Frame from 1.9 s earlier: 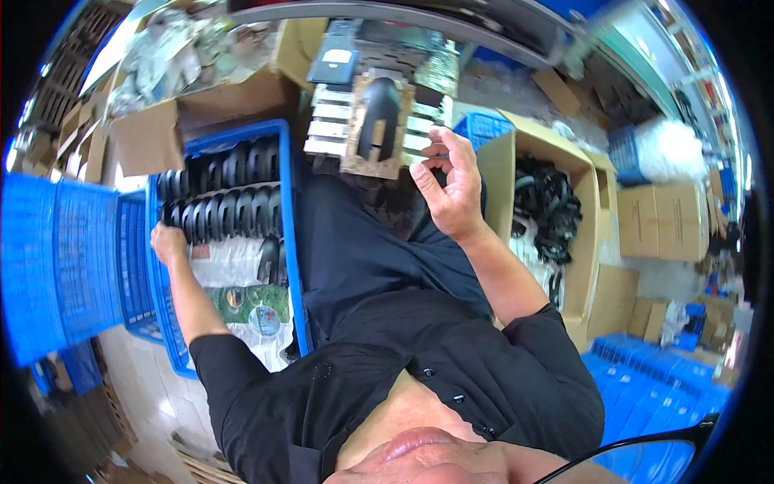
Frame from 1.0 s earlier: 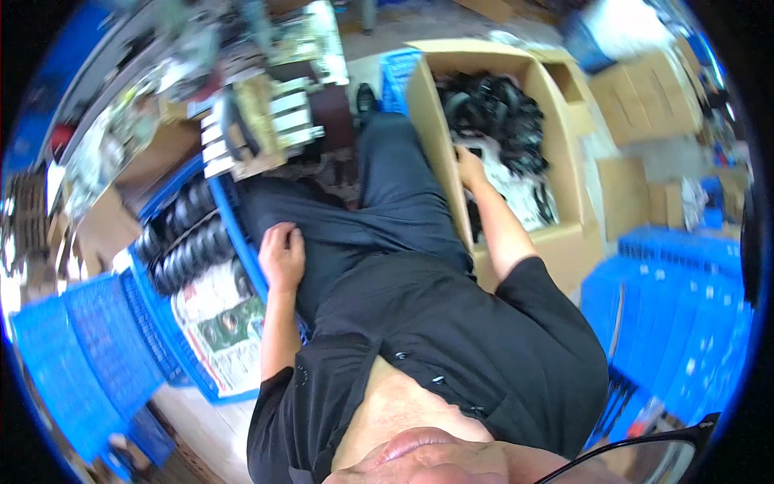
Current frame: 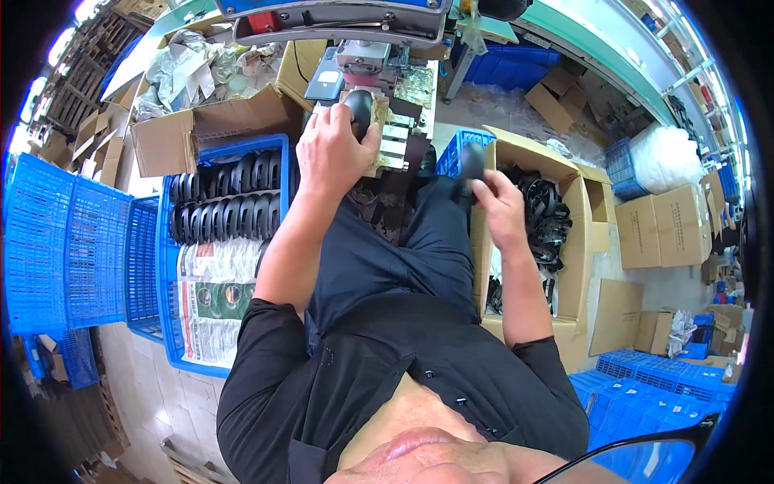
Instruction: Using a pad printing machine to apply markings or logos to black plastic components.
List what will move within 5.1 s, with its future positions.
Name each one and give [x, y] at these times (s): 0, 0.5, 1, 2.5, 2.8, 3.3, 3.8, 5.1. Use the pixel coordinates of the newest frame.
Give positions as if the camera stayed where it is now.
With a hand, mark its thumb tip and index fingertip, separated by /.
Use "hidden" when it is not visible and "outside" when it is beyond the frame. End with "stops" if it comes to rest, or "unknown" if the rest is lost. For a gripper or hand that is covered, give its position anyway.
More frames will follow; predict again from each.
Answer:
black slotted plastic shell: [358, 113] [288, 191] [206, 222] hidden hidden hidden hidden hidden
black slotted plastic shell: [469, 171] [352, 122] [358, 126] [358, 126] [358, 126] [358, 126] [347, 116] [271, 205]
black slotted plastic shell: hidden hidden hidden [532, 223] [444, 224] [413, 196] [401, 137] [359, 125]
left hand: [370, 125]/[347, 118] [302, 199]/[282, 200] [217, 230]/[205, 232] [331, 211]/[326, 203] [440, 250]/[428, 209] [400, 210]/[388, 197] [362, 131]/[336, 134] [281, 212]/[269, 211]
right hand: [474, 181]/[473, 175] [361, 133]/[362, 110] [488, 172]/[498, 158] [546, 221]/[549, 212] [467, 224]/[475, 184] [424, 201]/[426, 185] [416, 141]/[421, 124] [507, 230]/[527, 217]

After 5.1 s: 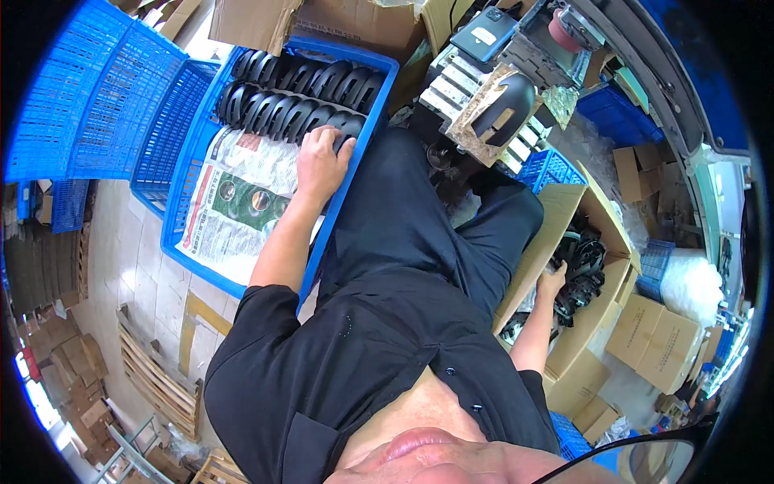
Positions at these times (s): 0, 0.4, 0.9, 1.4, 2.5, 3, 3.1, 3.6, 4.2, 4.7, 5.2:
black slotted plastic shell: [504, 108] [504, 108] [504, 108] [504, 108] [513, 101] [387, 109] [348, 113] [328, 121] hidden hidden hidden
black slotted plastic shell: hidden hidden hidden [518, 247] [537, 169] [500, 103] stops
black slotted plastic shell: hidden hidden hidden hidden hidden hidden hidden hidden [543, 249] [535, 258] [474, 238]
left hand: [352, 141]/[338, 133] [406, 208]/[400, 205] [415, 207]/[410, 204] [485, 255]/[508, 222] [518, 119]/[501, 93] [393, 120]/[369, 114] [356, 124]/[335, 120] [336, 126]/[320, 117] [410, 199]/[406, 195] [482, 247]/[495, 209] [461, 261]/[474, 219]
right hand: [543, 261]/[566, 259] [543, 233]/[553, 230] [570, 272]/[568, 272] [520, 260]/[520, 244] [537, 179]/[546, 162] [497, 112]/[507, 95] [504, 123]/[513, 103] [564, 235]/[582, 234] [549, 247]/[551, 250] [543, 269]/[553, 242] [488, 251]/[490, 209]

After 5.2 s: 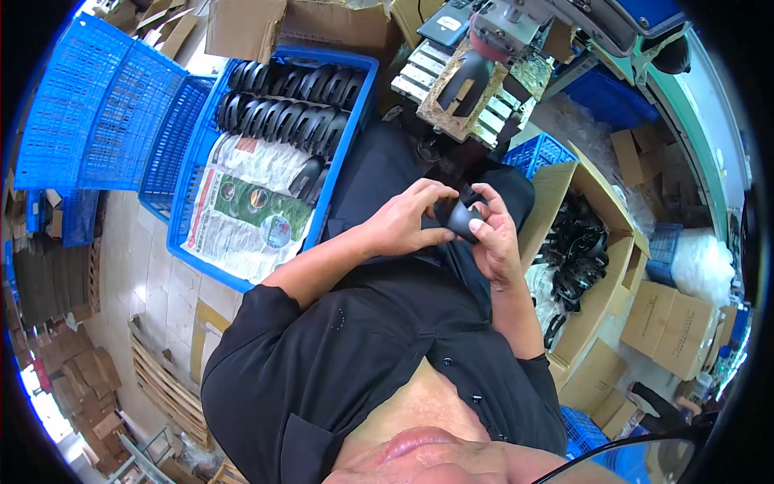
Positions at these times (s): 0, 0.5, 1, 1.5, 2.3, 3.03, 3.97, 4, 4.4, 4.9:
black slotted plastic shell: [466, 82] [466, 82] [479, 73] [368, 108] hidden hidden hidden hidden hidden hidden
black slotted plastic shell: [461, 215] [460, 185] [506, 128] [469, 83] stops
black slotted plastic shell: hidden hidden hidden hidden hidden hidden [464, 192] [460, 189] [298, 121] [282, 124]
left hand: [448, 238]/[457, 195] [453, 217]/[441, 187] [486, 89]/[465, 71] [374, 119]/[353, 115] [362, 123]/[357, 123] [401, 180]/[396, 177] [442, 210]/[437, 203] [436, 207]/[432, 201] [295, 123]/[301, 129] [282, 149]/[278, 138]
right hand: [473, 224]/[473, 185] [457, 205]/[468, 169] [524, 132]/[533, 113] [478, 92]/[485, 74] [560, 230]/[584, 229] [556, 249]/[565, 248] [495, 207]/[480, 189] [490, 207]/[478, 186] [541, 195]/[548, 186] [566, 210]/[574, 209]

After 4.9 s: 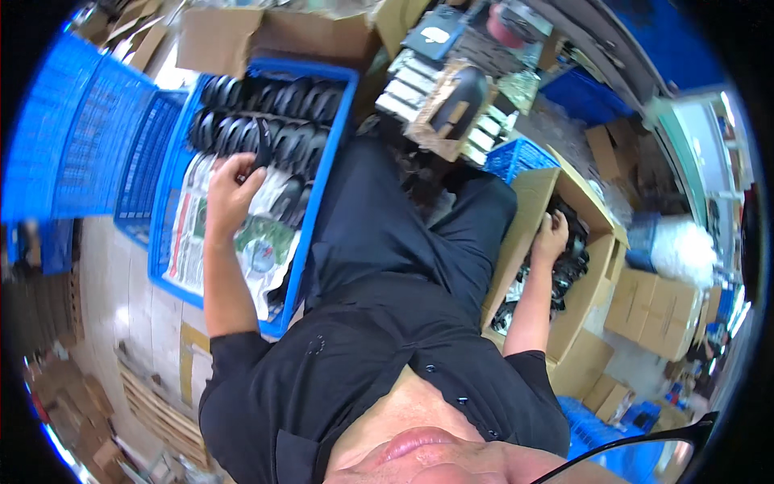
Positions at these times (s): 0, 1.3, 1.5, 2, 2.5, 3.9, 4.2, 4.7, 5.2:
black slotted plastic shell: [457, 102] [458, 98] [383, 128] [277, 151] [282, 135] hidden hidden hidden hidden
black slotted plastic shell: hidden [512, 145] [482, 118] [456, 101] [456, 101] [456, 101] [456, 101] [456, 101] [467, 87]
black slotted plastic shell: hidden hidden hidden hidden [555, 232] [471, 235] [449, 206] [476, 246] [476, 187]
left hand: [260, 175]/[254, 162] [468, 119]/[441, 105] [398, 143]/[368, 136] [283, 151]/[268, 153] [293, 138]/[278, 135] [461, 248]/[466, 202] [446, 214]/[443, 205] [481, 225]/[486, 217] [477, 101]/[449, 87]
right hand: [547, 213]/[554, 211] [511, 160]/[511, 151] [490, 131]/[501, 111] [477, 123]/[488, 105] [544, 232]/[562, 228] [492, 230]/[496, 204] [459, 227]/[471, 187] [479, 237]/[467, 225] [501, 197]/[499, 177]

